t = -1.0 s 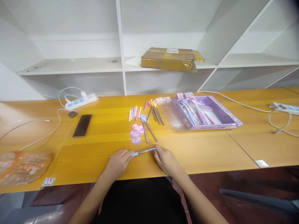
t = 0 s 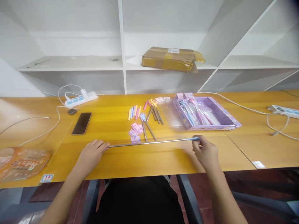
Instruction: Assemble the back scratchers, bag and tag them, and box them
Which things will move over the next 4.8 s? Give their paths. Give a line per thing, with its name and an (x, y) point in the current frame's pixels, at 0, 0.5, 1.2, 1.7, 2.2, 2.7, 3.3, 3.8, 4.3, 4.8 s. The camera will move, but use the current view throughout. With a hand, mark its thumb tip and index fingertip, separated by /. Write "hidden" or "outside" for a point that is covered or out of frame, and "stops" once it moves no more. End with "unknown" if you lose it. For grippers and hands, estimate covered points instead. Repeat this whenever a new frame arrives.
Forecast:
blue telescopic back scratcher: (150, 142) (154, 147) (156, 146) (145, 150) (145, 154) (145, 154) (147, 146) (150, 145) (146, 144) (154, 146)
left hand: (107, 147)/(109, 146) (101, 153)/(102, 150) (107, 156)/(110, 151) (134, 157)/(136, 153) (135, 157)/(136, 156) (135, 158)/(133, 159) (113, 151)/(113, 152) (99, 148)/(98, 147) (100, 146)/(98, 146) (113, 155)/(113, 152)
right hand: (194, 142)/(191, 140) (209, 147)/(207, 145) (193, 141)/(200, 138) (152, 155)/(154, 146) (157, 150)/(154, 153) (157, 150)/(155, 156) (184, 142)/(180, 145) (208, 142)/(203, 145) (203, 142)/(202, 143) (194, 143)/(195, 140)

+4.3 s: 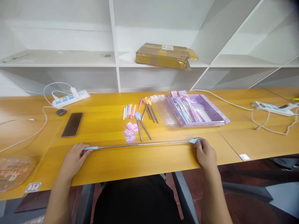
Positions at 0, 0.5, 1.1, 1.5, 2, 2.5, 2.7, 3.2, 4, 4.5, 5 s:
blue telescopic back scratcher: (142, 144) (150, 146) (138, 151) (133, 119) (119, 115) (123, 118) (123, 117) (130, 124) (153, 115) (138, 129) (141, 134)
clear plastic bag: hidden hidden hidden hidden hidden (172, 113) (168, 99) (108, 121) (92, 119) (98, 118) (102, 118)
left hand: (93, 149)/(91, 149) (108, 157)/(107, 154) (129, 158)/(131, 156) (125, 128)/(126, 132) (116, 125)/(119, 124) (119, 127)/(120, 121) (121, 128)/(125, 126) (131, 138)/(132, 134) (109, 122)/(110, 124) (110, 121)/(110, 124) (113, 123)/(113, 125)
right hand: (196, 140)/(195, 140) (188, 141)/(189, 138) (148, 153)/(148, 145) (159, 113)/(157, 114) (167, 112)/(170, 111) (174, 109)/(172, 110) (168, 107)/(166, 105) (131, 139)/(127, 136) (153, 111)/(150, 118) (137, 128)/(138, 132) (137, 129)/(138, 136)

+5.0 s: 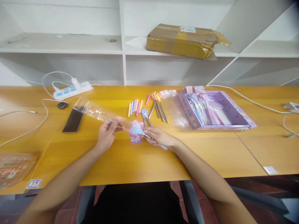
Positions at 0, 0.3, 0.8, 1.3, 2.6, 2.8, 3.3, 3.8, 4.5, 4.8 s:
blue telescopic back scratcher: (149, 136) (148, 137) (139, 133) (127, 126) (121, 130) (120, 129) (115, 127) (116, 123) (120, 128) (121, 129)
clear plastic bag: (104, 116) (109, 116) (108, 117) (107, 117) (111, 123) (111, 123) (112, 124) (115, 123) (116, 125) (118, 126)
left hand: (116, 122)/(117, 124) (124, 127)/(124, 127) (124, 128)/(123, 126) (122, 125)/(120, 127) (130, 136)/(131, 135) (130, 134)/(130, 134) (133, 140)/(133, 140) (128, 133)/(128, 132) (135, 141)/(136, 141) (135, 143)/(136, 144)
right hand: (144, 131)/(144, 138) (142, 131)/(139, 132) (141, 131)/(137, 131) (140, 135)/(137, 130) (143, 149)/(140, 140) (143, 145)/(140, 140) (137, 142)/(137, 140) (141, 137)/(136, 130) (138, 140)/(139, 140) (138, 141)/(139, 141)

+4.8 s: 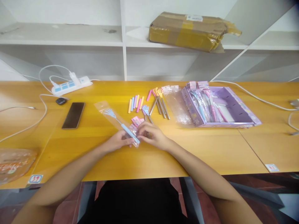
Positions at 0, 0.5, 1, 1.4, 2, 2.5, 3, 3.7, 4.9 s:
blue telescopic back scratcher: (121, 125) (121, 127) (121, 127) (122, 128) (125, 127) (138, 151) (134, 169) stops
clear plastic bag: (118, 123) (116, 122) (117, 122) (118, 123) (122, 123) (138, 152) (134, 165) stops
left hand: (135, 140)/(137, 141) (136, 144)/(137, 140) (136, 145)/(137, 139) (138, 147)/(139, 139) (136, 146)/(137, 145) (137, 151)/(139, 152) (131, 128)/(130, 128) (132, 132)/(132, 132) (129, 129)/(129, 128)
right hand: (139, 138)/(140, 137) (138, 139)/(139, 133) (138, 137)/(140, 139) (136, 143)/(145, 142) (140, 135)/(143, 141) (137, 141)/(135, 139) (143, 128)/(141, 128) (140, 130)/(136, 128) (147, 124)/(148, 121)

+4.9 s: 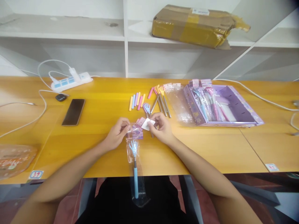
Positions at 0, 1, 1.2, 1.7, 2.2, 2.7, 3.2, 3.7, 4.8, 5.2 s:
pink paper tag: (148, 124) (146, 121) (144, 123) (139, 123) (137, 127) (136, 131) (137, 134) stops
left hand: (129, 126)/(129, 126) (134, 133)/(137, 129) (134, 133)/(138, 128) (134, 133)/(138, 125) (133, 131)/(139, 124) (133, 133)/(140, 123) (135, 136)/(141, 124) (136, 134)/(139, 128) (138, 136)/(137, 134) (137, 137)/(135, 136)
right hand: (148, 122)/(149, 119) (153, 119)/(142, 120) (147, 122)/(145, 121) (143, 125)/(144, 121) (143, 127)/(140, 125) (142, 132)/(137, 129) (141, 134)/(137, 133) (143, 130)/(138, 130) (138, 138)/(134, 128) (138, 138)/(133, 130)

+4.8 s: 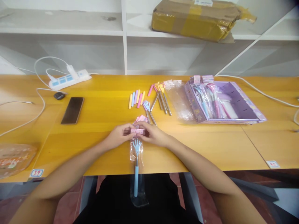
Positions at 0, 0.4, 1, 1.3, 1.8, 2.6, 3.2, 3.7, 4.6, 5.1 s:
blue telescopic back scratcher: (137, 166) (136, 166) (136, 166) (137, 166) (137, 166) (136, 127) (202, 96) (201, 94) hidden hidden
clear plastic bag: (137, 164) (137, 164) (137, 165) (137, 165) (138, 165) (133, 124) (202, 94) (200, 93) hidden hidden
pink paper tag: (137, 131) (137, 131) (137, 132) (137, 132) (137, 132) (111, 105) (200, 75) (196, 76) stops
yellow handle grip: (130, 101) (130, 101) (130, 101) (130, 101) (130, 101) (130, 101) (130, 101) (130, 101) (123, 100) (124, 107)
left hand: (137, 135)/(136, 133) (137, 135)/(135, 134) (134, 138)/(134, 133) (135, 138)/(135, 134) (138, 141)/(141, 132) (118, 113)/(116, 108) (126, 120)/(127, 120) (126, 122)/(127, 122) (123, 113)/(125, 108) (119, 112)/(121, 111)
right hand: (138, 136)/(134, 126) (138, 136)/(133, 128) (142, 137)/(133, 128) (143, 137)/(133, 128) (142, 136)/(134, 128) (138, 134)/(141, 130) (205, 100)/(205, 97) (208, 97)/(204, 92) (162, 105)/(161, 105) (166, 107)/(165, 101)

